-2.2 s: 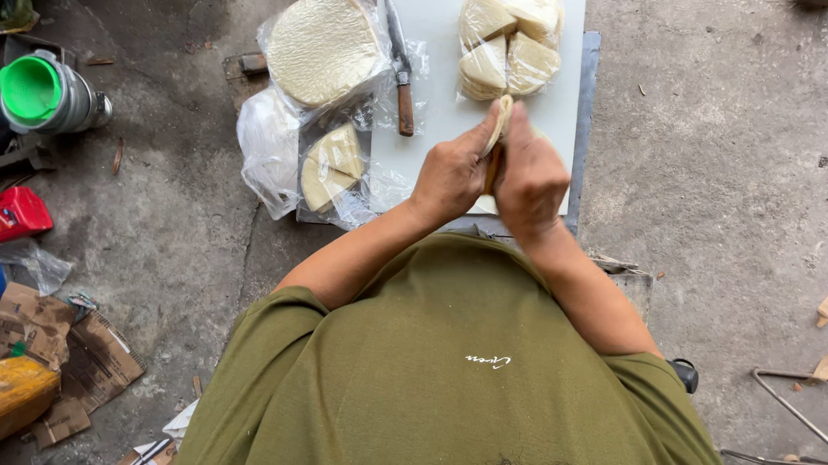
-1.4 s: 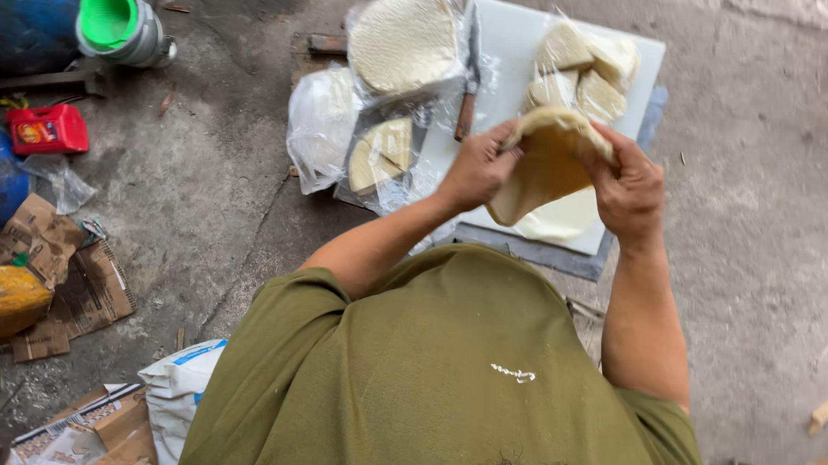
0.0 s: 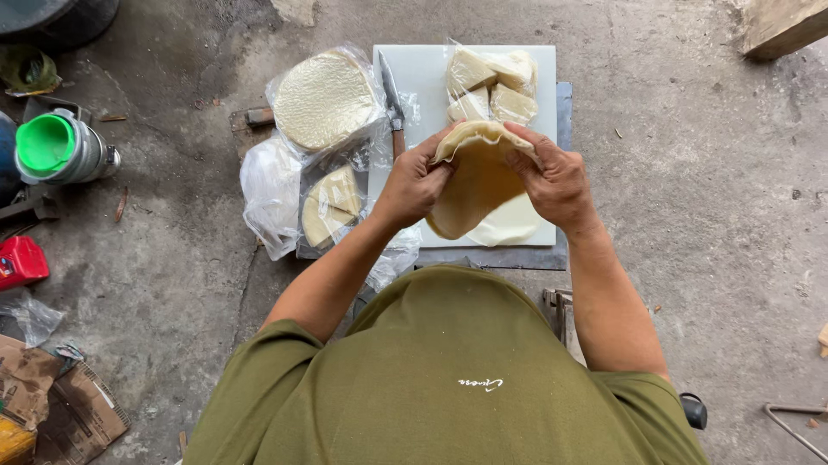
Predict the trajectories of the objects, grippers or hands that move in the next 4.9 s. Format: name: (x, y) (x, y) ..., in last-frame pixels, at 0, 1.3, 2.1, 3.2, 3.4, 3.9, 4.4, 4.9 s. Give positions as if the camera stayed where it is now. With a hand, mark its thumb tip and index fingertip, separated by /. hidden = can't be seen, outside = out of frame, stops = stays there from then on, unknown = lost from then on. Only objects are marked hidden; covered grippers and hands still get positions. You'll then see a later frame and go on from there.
stack of round dough wrappers: (479, 174) (483, 174) (475, 177) (478, 195) (478, 193) (473, 200) (440, 211) (444, 219)
left hand: (454, 161)/(466, 123) (470, 157)/(475, 134) (467, 174)/(476, 135) (479, 184)/(486, 156) (474, 175)/(482, 143) (459, 196)/(468, 167) (441, 219)/(424, 187) (431, 202)/(434, 205)
right hand: (505, 157)/(507, 124) (504, 155)/(505, 130) (494, 159)/(505, 128) (498, 174)/(514, 141) (491, 177)/(501, 144) (495, 172)/(490, 144) (437, 192)/(436, 194) (442, 206)/(442, 207)

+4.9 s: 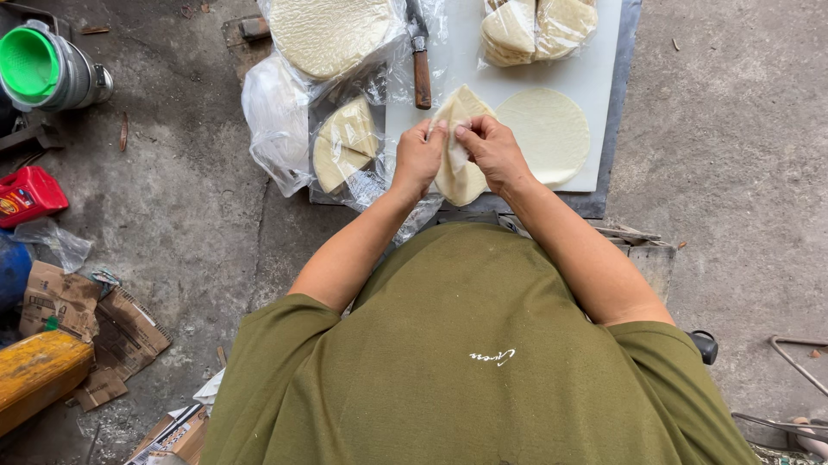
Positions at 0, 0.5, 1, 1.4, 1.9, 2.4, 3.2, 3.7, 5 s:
stack of round dough wrappers: (461, 145) (475, 124) (457, 133) (469, 146) (453, 139) (422, 91) (390, 92) (396, 103) (422, 131)
thin round dough wrapper with ragged edge: hidden hidden (502, 152) (503, 149) (516, 149) (579, 158) (532, 134) (553, 107) (523, 144)
left hand: (446, 124)/(450, 126) (459, 122)/(461, 121) (443, 92)/(452, 97) (461, 106)/(468, 111) (425, 108)/(435, 108) (370, 61)/(378, 61) (342, 69)/(351, 60) (351, 85)/(361, 80) (407, 117)/(387, 92)
right hand: (459, 128)/(459, 130) (492, 111)/(485, 112) (529, 117)/(523, 117) (523, 120)/(509, 120) (544, 115)/(537, 129) (632, 135)/(622, 138) (511, 174)/(506, 161) (577, 109)/(569, 110) (548, 131)/(551, 119)

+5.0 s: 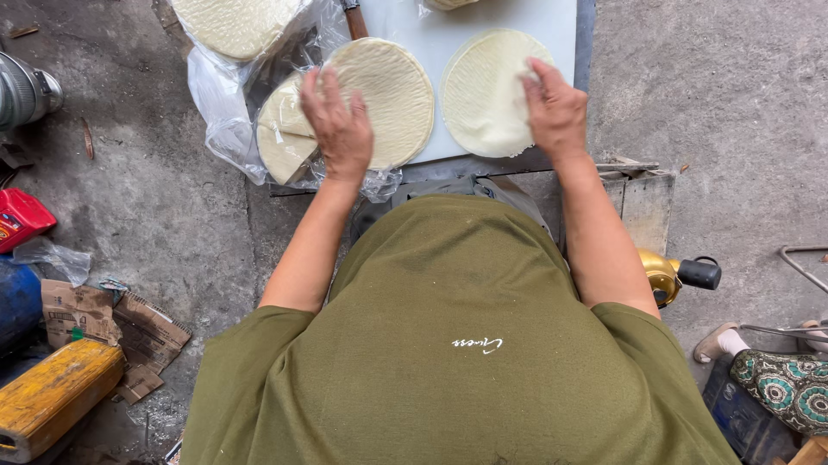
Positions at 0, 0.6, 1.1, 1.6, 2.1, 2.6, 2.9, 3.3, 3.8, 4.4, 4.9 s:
stack of round dough wrappers: (379, 103) (360, 100) stops
thin round dough wrapper with ragged edge: (498, 94) (411, 120) (365, 128) (418, 117) (479, 82) (476, 79) (478, 82) (482, 79) (477, 77) (487, 84) (498, 75)
thin round dough wrapper: hidden (502, 82) (487, 81) (485, 80) hidden hidden hidden hidden hidden hidden hidden
left hand: (361, 87)/(332, 63) (384, 109)/(401, 95) (333, 129)/(361, 96) (389, 80)/(414, 76) (457, 144)/(455, 120) (454, 132)/(455, 122) (463, 125)/(460, 117) (462, 114)/(460, 110) (473, 116)/(471, 108) (475, 136)/(479, 124) (482, 137)/(488, 125)
right hand: (524, 75)/(527, 58) (537, 67)/(561, 43) (529, 60)/(542, 53) (460, 124)/(454, 92) (515, 88)/(511, 99) (535, 105)/(537, 108) (516, 122)/(524, 116) (514, 112)/(516, 108) (524, 105)/(531, 94) (526, 120)/(531, 115) (530, 104)/(529, 116)

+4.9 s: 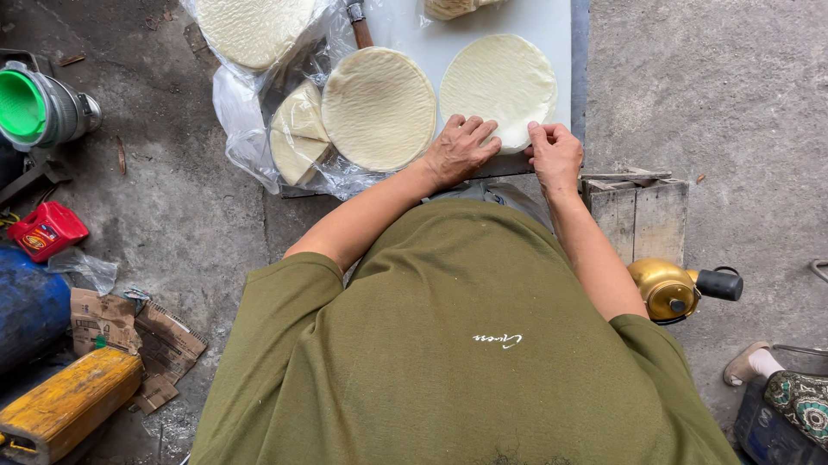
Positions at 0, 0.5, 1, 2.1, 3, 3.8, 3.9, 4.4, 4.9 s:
stack of round dough wrappers: (379, 108) (379, 108) (379, 108) (405, 110) (418, 115) (399, 81) (403, 95) (419, 109) (428, 104)
thin round dough wrapper with ragged edge: (498, 92) (521, 83) stops
thin round dough wrapper: hidden hidden hidden hidden hidden (429, 81) (431, 87) (439, 106) (470, 96)
left hand: (486, 153)/(492, 142) (468, 148)/(464, 135) (385, 128)/(362, 106) (410, 119)/(403, 94) (422, 94)/(408, 99) (385, 102)/(390, 104) (390, 108)/(394, 108) (420, 109)/(421, 108) (409, 112)/(413, 100)
right hand: (533, 123)/(532, 135) (544, 133)/(552, 141) (521, 129)/(526, 88) (417, 86)/(416, 92) (419, 106)/(418, 107) (432, 80)/(432, 86) (434, 82)/(433, 87) (416, 87)/(427, 92) (478, 63)/(485, 71)

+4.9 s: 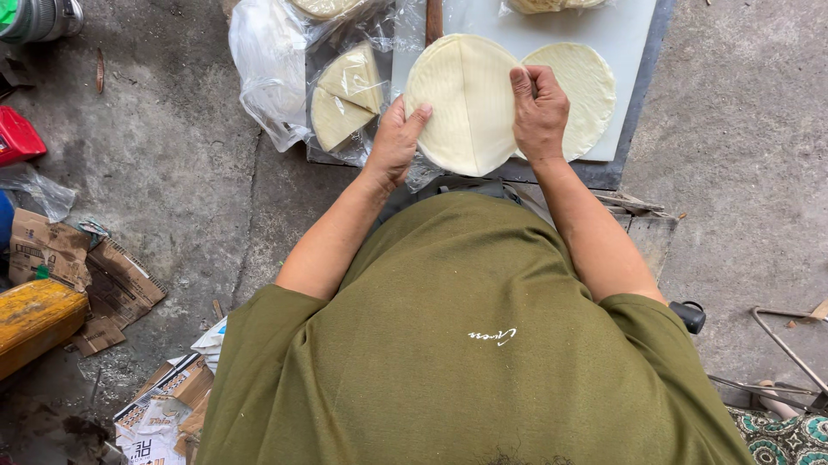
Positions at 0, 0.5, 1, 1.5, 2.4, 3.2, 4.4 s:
stack of round dough wrappers: (455, 103) (444, 109) (449, 119) (446, 125) (424, 107) (390, 96) (444, 79)
thin round dough wrapper: (494, 103) (502, 107) (498, 117) (505, 127) (530, 104) (536, 104) (560, 103)
left hand: (430, 105)/(434, 92) (414, 105)/(414, 98) (451, 78)/(432, 65) (456, 82)/(451, 78) (393, 69)/(397, 74) (372, 56)/(375, 58) (428, 91)/(433, 86)
right hand: (513, 72)/(514, 81) (528, 75)/(530, 87) (500, 83)/(509, 80) (506, 85)/(511, 93) (568, 81)/(560, 90) (586, 97)/(589, 103) (452, 103)/(455, 89)

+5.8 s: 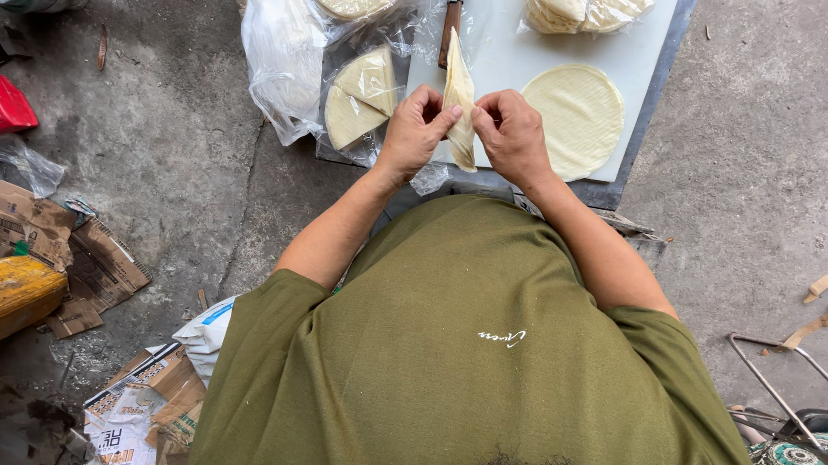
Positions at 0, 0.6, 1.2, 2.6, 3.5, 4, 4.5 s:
stack of round dough wrappers: (459, 103) (470, 108) (452, 120) (477, 116) (473, 120) (440, 114) (425, 110)
thin round dough wrapper: hidden hidden hidden hidden (511, 119) (527, 119) (536, 120)
left hand: (460, 106)/(449, 112) (480, 120)/(466, 125) (457, 97)/(445, 86) (462, 104)/(471, 97) (437, 97)/(444, 92) (408, 89)/(411, 88) (387, 81)/(389, 82)
right hand: (472, 108)/(479, 109) (484, 104)/(492, 97) (464, 109)/(470, 108) (480, 98)/(503, 76) (534, 91)/(527, 96) (567, 98)/(562, 113) (581, 105)/(578, 118)

